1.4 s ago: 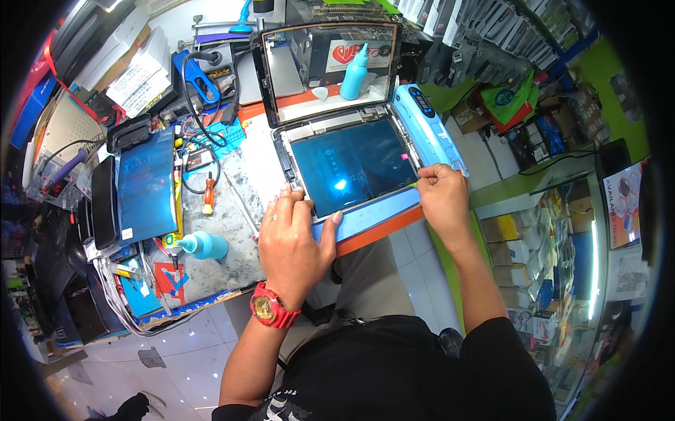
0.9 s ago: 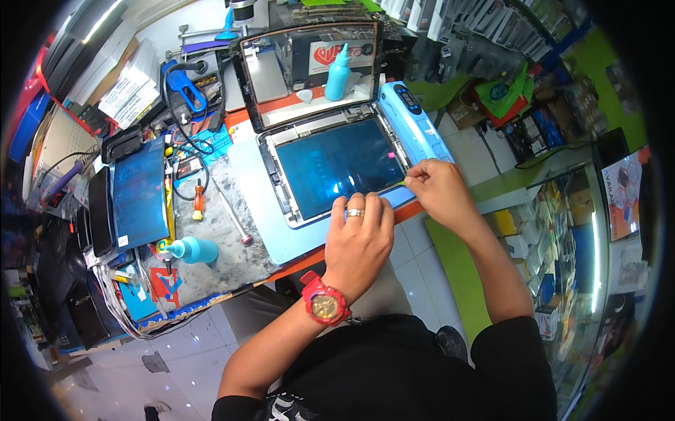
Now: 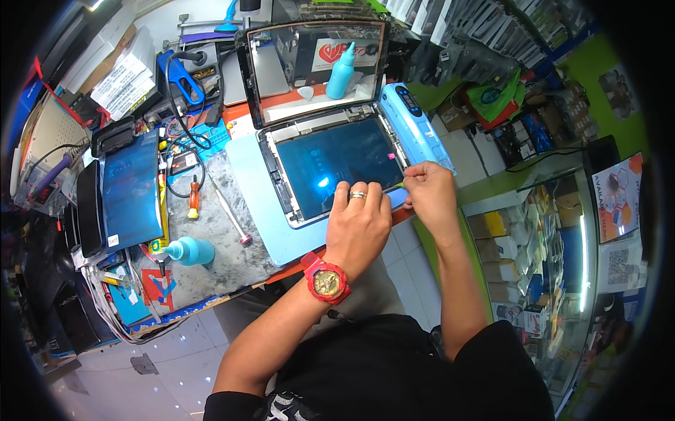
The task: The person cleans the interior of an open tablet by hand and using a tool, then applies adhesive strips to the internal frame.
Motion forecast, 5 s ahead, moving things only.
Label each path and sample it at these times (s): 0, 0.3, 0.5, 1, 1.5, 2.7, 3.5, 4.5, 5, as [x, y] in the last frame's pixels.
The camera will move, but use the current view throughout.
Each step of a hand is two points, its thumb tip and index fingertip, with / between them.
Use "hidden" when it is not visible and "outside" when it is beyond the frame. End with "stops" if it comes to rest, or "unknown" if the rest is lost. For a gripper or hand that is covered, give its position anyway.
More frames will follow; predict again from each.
small green-handled scraper tool: [402, 184] [405, 183] [407, 175] [409, 174] [415, 170] [409, 168] [396, 159] [398, 157] hidden
right hand: [407, 177]/[403, 175] [411, 179]/[407, 176] [411, 171]/[410, 166] [411, 177]/[410, 172] [420, 171]/[420, 166] [414, 167]/[413, 164] [403, 161]/[399, 156] [405, 173]/[404, 169] [409, 179]/[404, 170]

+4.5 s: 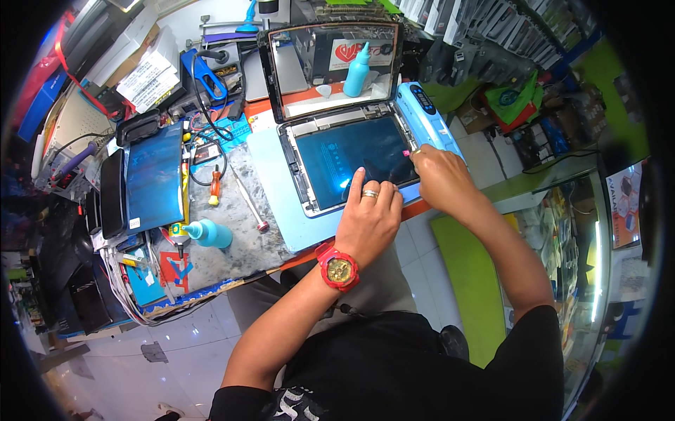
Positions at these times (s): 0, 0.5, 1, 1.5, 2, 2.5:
left hand: [390, 203]/[390, 191] [385, 197]/[385, 190] [349, 217]/[351, 210] [344, 219]/[347, 196] [347, 223]/[350, 196] outside
right hand: [420, 170]/[419, 166] [424, 176]/[419, 167] [419, 179]/[422, 178] [420, 178]/[420, 174] [427, 175]/[419, 169] [400, 180]/[390, 157]

